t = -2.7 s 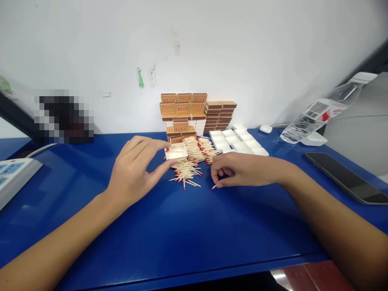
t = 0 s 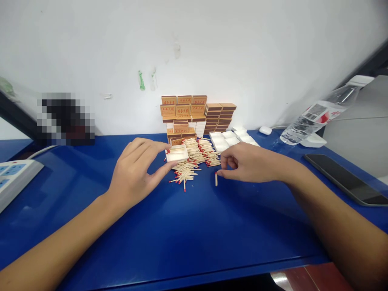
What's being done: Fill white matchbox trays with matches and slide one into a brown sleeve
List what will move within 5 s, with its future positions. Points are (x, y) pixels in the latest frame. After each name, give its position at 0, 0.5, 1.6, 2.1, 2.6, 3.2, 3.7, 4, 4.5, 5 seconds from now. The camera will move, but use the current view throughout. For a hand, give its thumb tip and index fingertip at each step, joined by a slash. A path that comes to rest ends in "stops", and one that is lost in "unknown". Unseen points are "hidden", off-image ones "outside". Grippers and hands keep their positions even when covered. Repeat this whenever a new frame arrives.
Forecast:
red-tipped match: (216, 179) (213, 169) (214, 174) hidden hidden hidden hidden hidden hidden hidden
right hand: (219, 173)/(227, 172) (222, 170)/(220, 172) (223, 173)/(224, 175) (202, 164)/(204, 166) (197, 166)/(196, 167) (201, 164)/(202, 163) (213, 151)/(212, 146) (213, 149)/(213, 147) (209, 155)/(213, 155) (188, 179)/(180, 179)

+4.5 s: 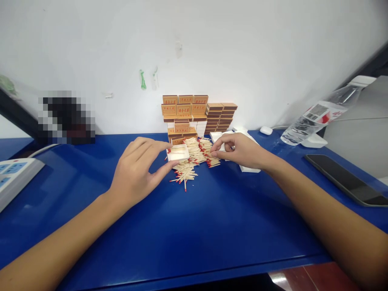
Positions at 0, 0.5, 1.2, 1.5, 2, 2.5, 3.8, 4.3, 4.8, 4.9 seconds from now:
white matchbox tray: (178, 153) (177, 152) (177, 152) (177, 153) (176, 153) (177, 152) (199, 157) (208, 141) (209, 135) (214, 129)
left hand: (175, 163)/(174, 149) (174, 161)/(172, 149) (174, 161)/(172, 148) (174, 161)/(173, 149) (174, 161)/(173, 149) (174, 161)/(174, 149) (186, 175)/(184, 155) (181, 170)/(178, 154) (177, 166)/(175, 154) (176, 166)/(175, 155)
right hand: (210, 155)/(214, 155) (189, 179)/(181, 179) (193, 180)/(195, 177) (196, 181)/(199, 173) (194, 184)/(200, 180) (193, 180)/(196, 178) (201, 149)/(209, 162) (213, 141)/(213, 142) (215, 134)/(217, 138) (221, 129)/(222, 135)

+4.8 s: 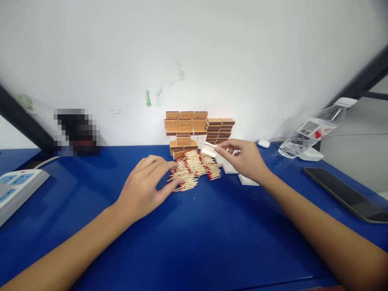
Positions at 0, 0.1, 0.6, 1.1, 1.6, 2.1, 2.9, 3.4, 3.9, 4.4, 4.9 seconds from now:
white matchbox tray: (210, 150) (215, 144) (247, 137) (265, 145) (257, 151) stops
left hand: (180, 179)/(179, 167) (179, 179)/(179, 168) (174, 175)/(177, 164) (172, 172)/(173, 162) (166, 168)/(162, 168) (165, 166)/(162, 168) (173, 166)/(173, 166) (159, 167)/(150, 173) (159, 169)/(151, 176) stops
right hand: (216, 148)/(218, 151) (221, 143)/(222, 148) (251, 134)/(257, 142) (270, 146)/(277, 153) (259, 147)/(267, 154) (253, 143)/(259, 149) (242, 145)/(246, 151) (206, 174)/(219, 181) (207, 186)/(223, 187) stops

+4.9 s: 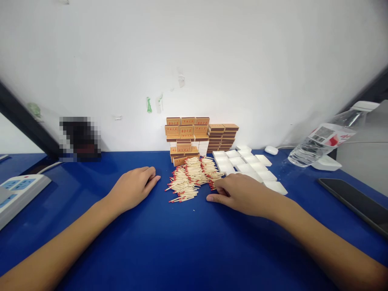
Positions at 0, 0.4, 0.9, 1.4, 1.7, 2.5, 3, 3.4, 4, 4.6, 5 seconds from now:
white matchbox tray: hidden hidden hidden hidden hidden (233, 178) (212, 199) (200, 217) stops
left hand: (159, 177)/(151, 185) (159, 177)/(151, 184) (159, 178)/(151, 185) (159, 178)/(150, 185) (159, 178)/(151, 184) (160, 178)/(152, 185) (183, 199)/(177, 187) (192, 227)/(191, 201) (196, 228)/(194, 210) (190, 225)/(191, 211) (191, 224)/(192, 209)
right hand: (208, 197)/(227, 201) (208, 197)/(227, 200) (208, 197)/(227, 200) (207, 197)/(227, 200) (208, 197)/(227, 200) (238, 185)/(242, 185) (228, 206)/(227, 210) (214, 199)/(216, 198) (219, 190)/(222, 188) (217, 194)/(227, 193) (221, 195)/(228, 193)

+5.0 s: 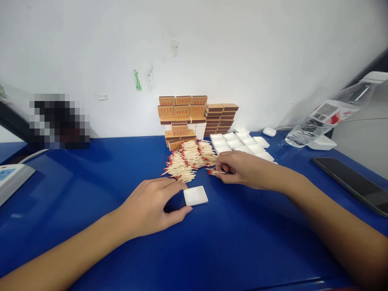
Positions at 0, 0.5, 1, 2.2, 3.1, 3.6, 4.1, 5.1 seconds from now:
white matchbox tray: (196, 196) (194, 192) (194, 195) (193, 192) (192, 191) (192, 187) (190, 184) (191, 187)
small bunch of red-tipped matches: (215, 172) (205, 181) (196, 194) (194, 196) (193, 195) (192, 191) (191, 188) (193, 191)
left hand: (188, 205)/(189, 191) (187, 202)/(187, 186) (188, 204)/(189, 188) (187, 201)/(188, 182) (187, 201)/(188, 183) (185, 195)/(186, 179) (183, 193)/(185, 177) (187, 196)/(188, 180)
right hand: (218, 176)/(225, 174) (212, 184)/(213, 184) (203, 192)/(203, 193) (207, 192)/(209, 196) (205, 191)/(203, 197) (216, 183)/(219, 187) (219, 173)/(218, 176) (203, 185)/(203, 188)

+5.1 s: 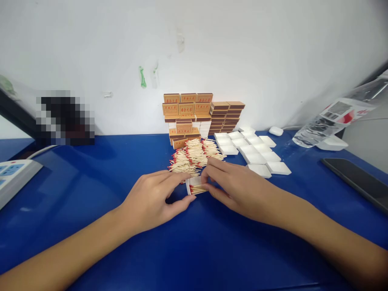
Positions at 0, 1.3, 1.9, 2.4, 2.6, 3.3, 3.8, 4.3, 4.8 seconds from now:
white matchbox tray: (196, 186) (197, 189) (195, 194) (196, 193) (195, 193) (195, 191) stops
small bunch of red-tipped matches: (198, 190) (198, 194) (196, 199) (197, 197) (196, 197) (196, 195) stops
red-tipped match: hidden hidden (208, 176) (197, 187) (195, 192) hidden hidden hidden hidden
red-tipped match: hidden hidden hidden hidden hidden (217, 171) (218, 177) (217, 184) (206, 181)
left hand: (192, 195)/(193, 178) (190, 198)/(192, 181) (189, 205)/(185, 190) (189, 203)/(188, 188) (189, 200)/(187, 188) (189, 198)/(187, 185) stops
right hand: (208, 184)/(208, 187) (209, 179)/(205, 182) (211, 175)/(213, 178) (201, 179)/(198, 183) (200, 186)/(199, 188) (226, 168)/(227, 169) (215, 168)/(223, 175) (219, 179)/(218, 182) (212, 182)/(217, 185)

